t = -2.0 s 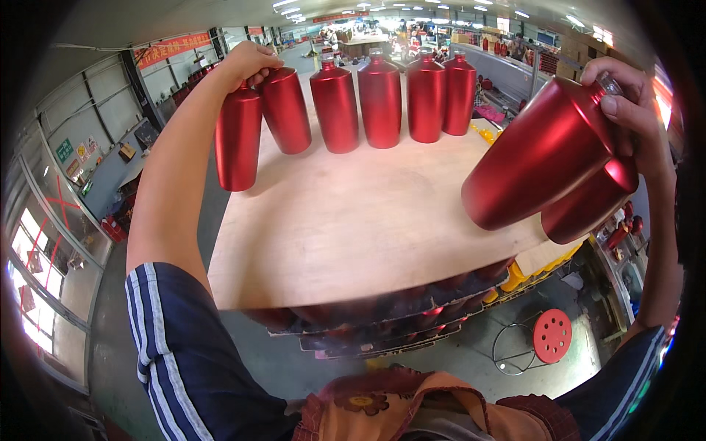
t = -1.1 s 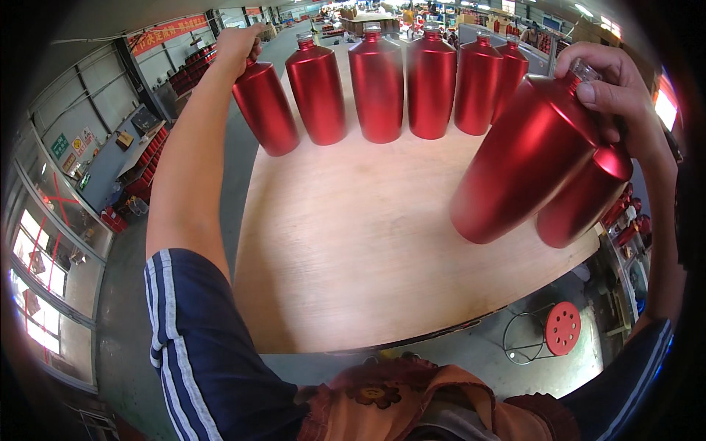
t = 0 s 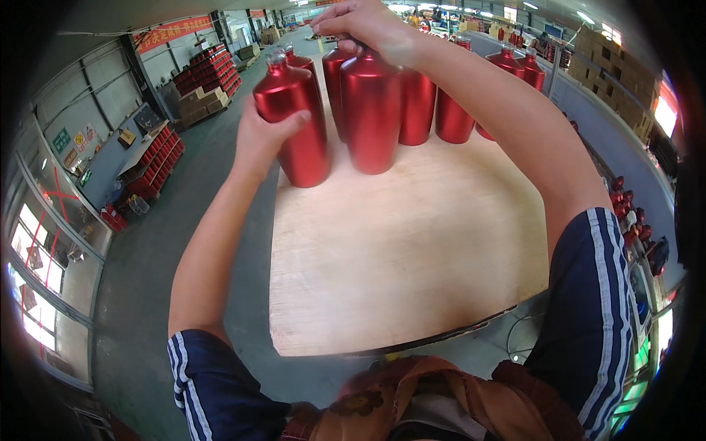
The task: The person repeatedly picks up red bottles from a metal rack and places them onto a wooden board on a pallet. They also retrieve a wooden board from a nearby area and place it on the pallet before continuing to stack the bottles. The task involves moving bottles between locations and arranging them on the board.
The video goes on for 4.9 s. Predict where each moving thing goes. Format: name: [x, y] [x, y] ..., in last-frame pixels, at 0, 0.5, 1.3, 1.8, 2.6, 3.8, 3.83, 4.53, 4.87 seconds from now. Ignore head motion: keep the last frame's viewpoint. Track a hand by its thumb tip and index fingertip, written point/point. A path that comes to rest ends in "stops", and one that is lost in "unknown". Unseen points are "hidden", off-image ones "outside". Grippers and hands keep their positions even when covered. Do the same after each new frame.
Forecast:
left hand: [307, 114]/[277, 90] [317, 119]/[282, 92] [224, 324]/[227, 319] [518, 405]/[518, 404] unknown
right hand: [316, 27]/[313, 29] [312, 27]/[319, 31] [607, 340]/[614, 318] unknown

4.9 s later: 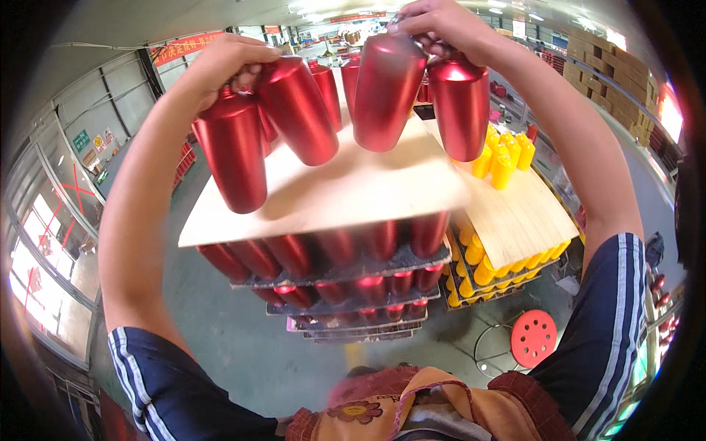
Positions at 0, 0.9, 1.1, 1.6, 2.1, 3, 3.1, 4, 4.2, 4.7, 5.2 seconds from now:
pair of red bottles: [265, 129] [294, 118] stops
pair of red bottles: [425, 99] [383, 103] [383, 104] [375, 104] stops
left hand: [274, 53]/[264, 65] [279, 52]/[270, 68] [278, 52]/[272, 67] [225, 108]/[227, 98] [413, 401]/[423, 399] unknown
right hand: [397, 33]/[399, 39] [368, 41]/[378, 48] [373, 36]/[377, 44] [449, 73]/[450, 58] [537, 400]/[562, 375] unknown

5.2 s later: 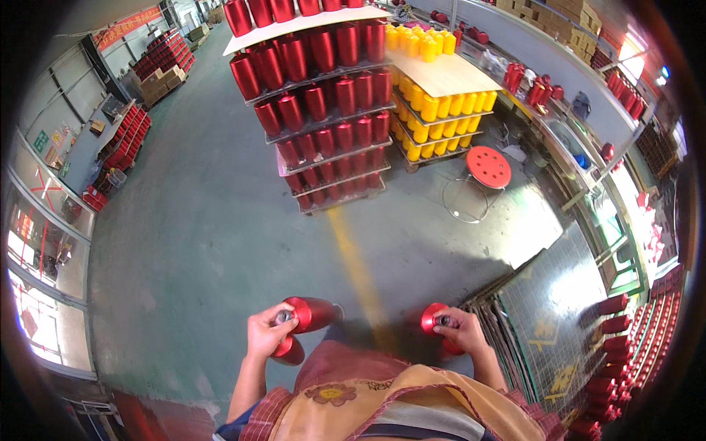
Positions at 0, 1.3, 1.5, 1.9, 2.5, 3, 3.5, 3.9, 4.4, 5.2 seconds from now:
pair of red bottles: [300, 327] [202, 91] [210, 27] [241, 11] [245, 6] [248, 12] [249, 15] [249, 17] [249, 19] [298, 2]
pair of red bottles: [441, 329] [367, 56] outside outside outside outside outside outside outside outside
left hand: [297, 322]/[293, 312] [174, 61]/[175, 55] outside outside outside outside [231, 21]/[229, 17] [235, 18]/[230, 14] [236, 18]/[228, 14] [358, 96]/[363, 103]
right hand: [435, 330]/[438, 318] [393, 71]/[390, 62] outside outside outside outside [317, 2]/outside [315, 3]/outside [312, 6]/outside [446, 261]/[468, 263]

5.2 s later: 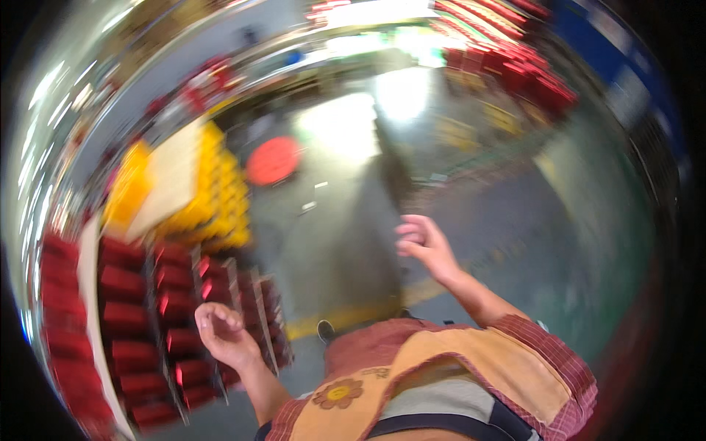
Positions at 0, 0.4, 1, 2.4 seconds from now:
pair of red bottles: hidden [456, 60] [456, 60] [474, 74]
pair of red bottles: hidden [515, 81] [515, 81] [493, 76]
left hand: [202, 318]/[210, 312] [422, 127]/[421, 128] [439, 48]/[435, 46] [476, 78]/[470, 75]
right hand: [407, 246]/[408, 221] [542, 207]/[548, 199] [522, 71]/[525, 66] [494, 76]/[492, 70]

